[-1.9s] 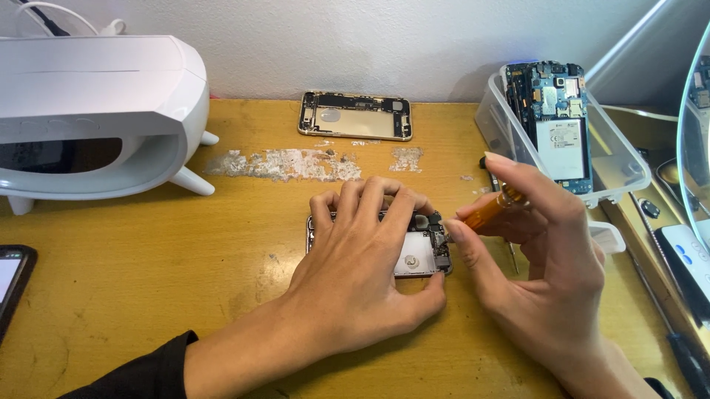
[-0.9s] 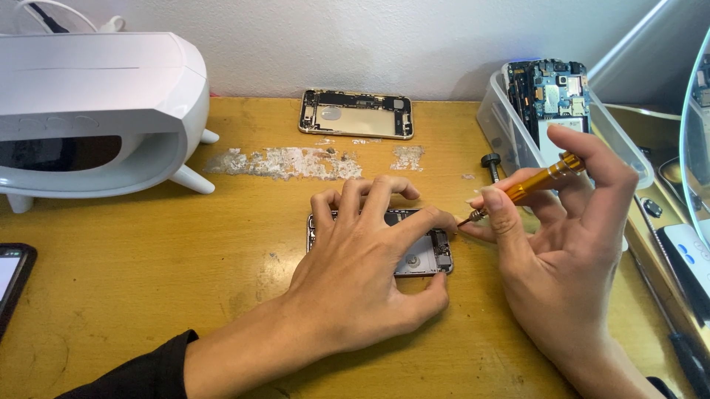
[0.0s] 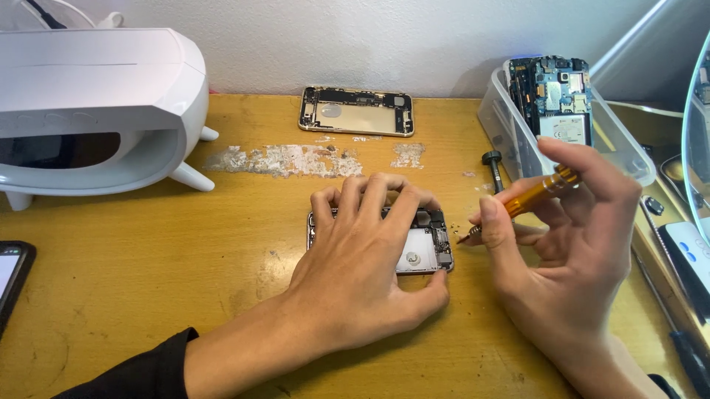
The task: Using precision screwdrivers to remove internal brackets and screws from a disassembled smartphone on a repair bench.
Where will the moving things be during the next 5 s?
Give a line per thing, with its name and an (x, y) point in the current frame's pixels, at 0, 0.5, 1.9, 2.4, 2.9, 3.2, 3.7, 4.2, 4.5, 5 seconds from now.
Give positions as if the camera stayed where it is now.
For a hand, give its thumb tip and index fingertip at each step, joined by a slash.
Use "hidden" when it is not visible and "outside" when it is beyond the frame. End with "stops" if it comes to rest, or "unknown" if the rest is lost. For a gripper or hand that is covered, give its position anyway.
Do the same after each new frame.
orange precision screwdriver: (521, 203) (505, 210) (484, 218) (483, 222) (488, 215) (484, 220) (482, 217) (486, 216) (513, 203) (493, 214)
right hand: (485, 201)/(550, 148) (470, 212)/(530, 155) (442, 236)/(501, 165) (455, 231)/(496, 175) (467, 232)/(499, 163) (456, 234)/(493, 168) (455, 232)/(495, 163) (446, 236)/(504, 155) (466, 215)/(539, 146) (452, 231)/(514, 164)

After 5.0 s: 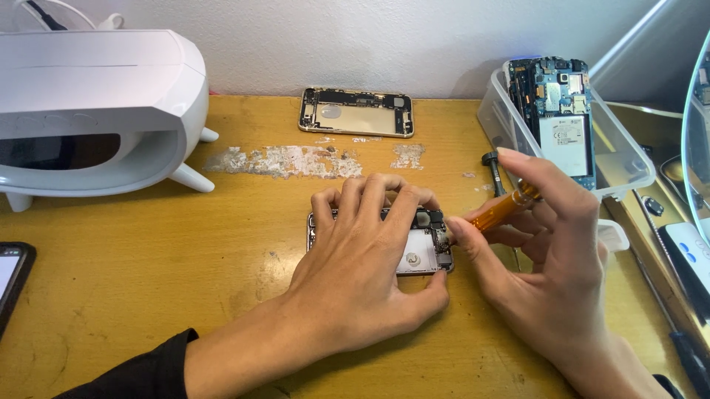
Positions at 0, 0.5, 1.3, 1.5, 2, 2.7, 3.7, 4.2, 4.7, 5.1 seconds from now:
orange precision screwdriver: (493, 215) (483, 218) (516, 197) (520, 194) (523, 191) (523, 190) (603, 172) (698, 187) outside (592, 211)
opened silver smartphone housing: (379, 242) (379, 242) (379, 242) (379, 242) (379, 242) (379, 242) (379, 242) (373, 248) (344, 256) (306, 212)
white plastic phone stand: (610, 236) (610, 236) (610, 236) (610, 236) (610, 236) (610, 236) (610, 236) (610, 236) (600, 269) (500, 276)
left hand: (444, 280)/(430, 216) (444, 280)/(432, 217) (443, 282)/(446, 225) (445, 281)/(451, 228) (445, 281)/(456, 228) (446, 279)/(458, 228) (444, 282)/(427, 216) (431, 286)/(418, 211) (379, 304)/(411, 224) (343, 274)/(333, 213)
right hand: (451, 232)/(513, 165) (449, 237)/(497, 165) (473, 206)/(549, 138) (478, 201)/(551, 132) (481, 199)/(558, 130) (481, 199)/(557, 131) (584, 165)/(650, 90) (623, 238)/(612, 213) (617, 292)/(625, 251) (511, 307)/(517, 252)

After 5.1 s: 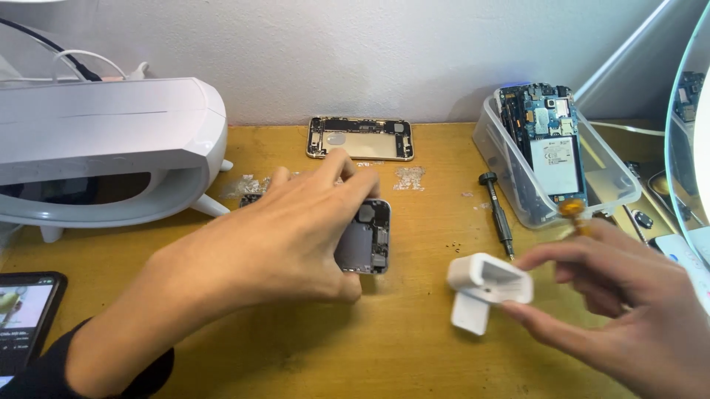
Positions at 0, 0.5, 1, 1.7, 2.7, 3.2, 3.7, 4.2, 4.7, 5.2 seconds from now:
orange precision screwdriver: (578, 224) (473, 202) (494, 207) (494, 217) (478, 259) (464, 266) (458, 267) (449, 261) (449, 251) (448, 251)
opened silver smartphone housing: (316, 233) (335, 243) (374, 256) (390, 260) (384, 262) stops
left hand: (351, 289)/(340, 233) (342, 284)/(391, 219) (342, 281)/(426, 248) (376, 295)/(407, 252) (382, 284)/(425, 208) (386, 286)/(425, 212) (386, 287)/(423, 216) (386, 288)/(424, 217) (389, 289)/(422, 221) (388, 285)/(422, 223)
right hand: (510, 315)/(512, 263) (423, 286)/(411, 220) (446, 262)/(439, 256) (454, 276)/(466, 277) (444, 275)/(518, 217) (428, 288)/(485, 230) (433, 264)/(479, 230) (447, 243)/(465, 203) (440, 248)/(459, 198) (451, 245)/(459, 195)

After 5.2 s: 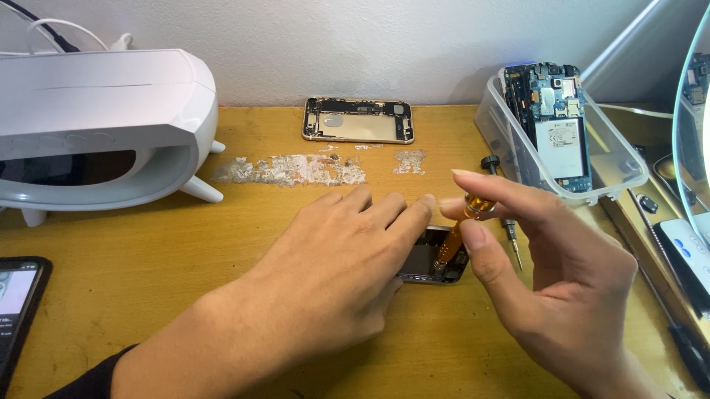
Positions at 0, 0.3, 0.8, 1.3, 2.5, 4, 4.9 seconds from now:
orange precision screwdriver: (456, 237) (457, 237) (489, 232) (467, 239) (458, 240) (455, 239) (492, 223)
left hand: (390, 273)/(426, 209) (387, 272)/(420, 224) (380, 267)/(400, 231) (380, 266)/(401, 227) (381, 267)/(409, 210) (383, 269)/(410, 210) (383, 266)/(421, 183)
right hand: (458, 231)/(468, 178) (459, 235)/(469, 177) (475, 223)/(520, 165) (456, 238)/(496, 190) (458, 234)/(483, 182) (446, 247)/(472, 185) (495, 206)/(516, 158)

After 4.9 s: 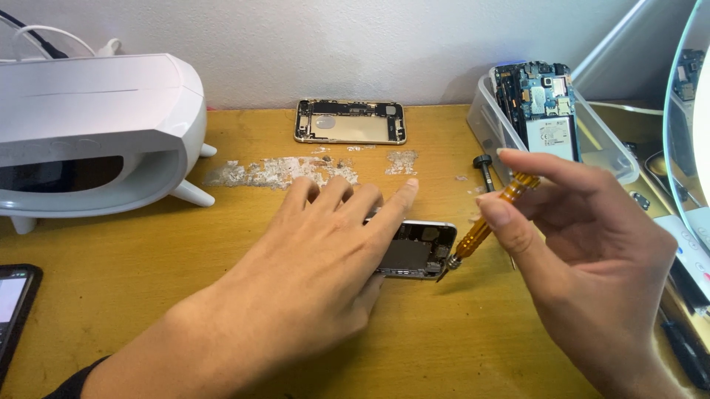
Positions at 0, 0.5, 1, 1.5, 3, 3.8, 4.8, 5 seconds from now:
orange precision screwdriver: (484, 225) (501, 219) (498, 217) (500, 215) (452, 246) (449, 248) (408, 229) (414, 225)
left hand: (376, 269)/(413, 185) (452, 328)/(462, 314) (450, 327)/(461, 271) (453, 330)/(463, 272) (392, 298)/(401, 214) (387, 293)/(402, 215) (384, 291)/(397, 217) (384, 290)/(394, 222)
right hand: (486, 207)/(506, 160) (501, 194)/(512, 154) (495, 195)/(507, 153) (500, 191)/(513, 151) (449, 244)/(487, 205) (449, 244)/(488, 205) (401, 211)/(399, 164) (395, 215)/(404, 174)

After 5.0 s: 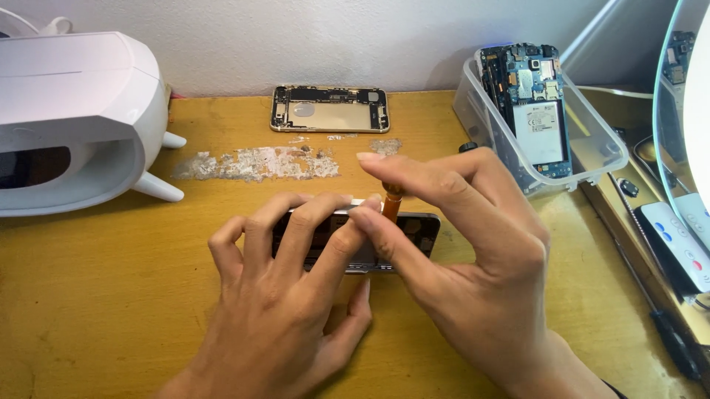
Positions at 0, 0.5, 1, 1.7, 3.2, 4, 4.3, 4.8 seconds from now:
orange precision screwdriver: (388, 216) (391, 222) (395, 216) (414, 224) (397, 231) (463, 209) stops
left hand: (363, 286)/(371, 213) (364, 288)/(373, 210) (364, 288)/(375, 206) (360, 285)/(376, 205) (360, 284)/(376, 200) (385, 311)/(403, 300) (411, 343)/(413, 288) (431, 345)/(433, 263)
right hand: (368, 205)/(376, 160) (378, 206)/(380, 158) (384, 210)/(385, 156) (410, 207)/(434, 156) (395, 223)/(402, 167) (464, 170)/(473, 125) (460, 172)/(466, 134) (453, 179)/(456, 139)

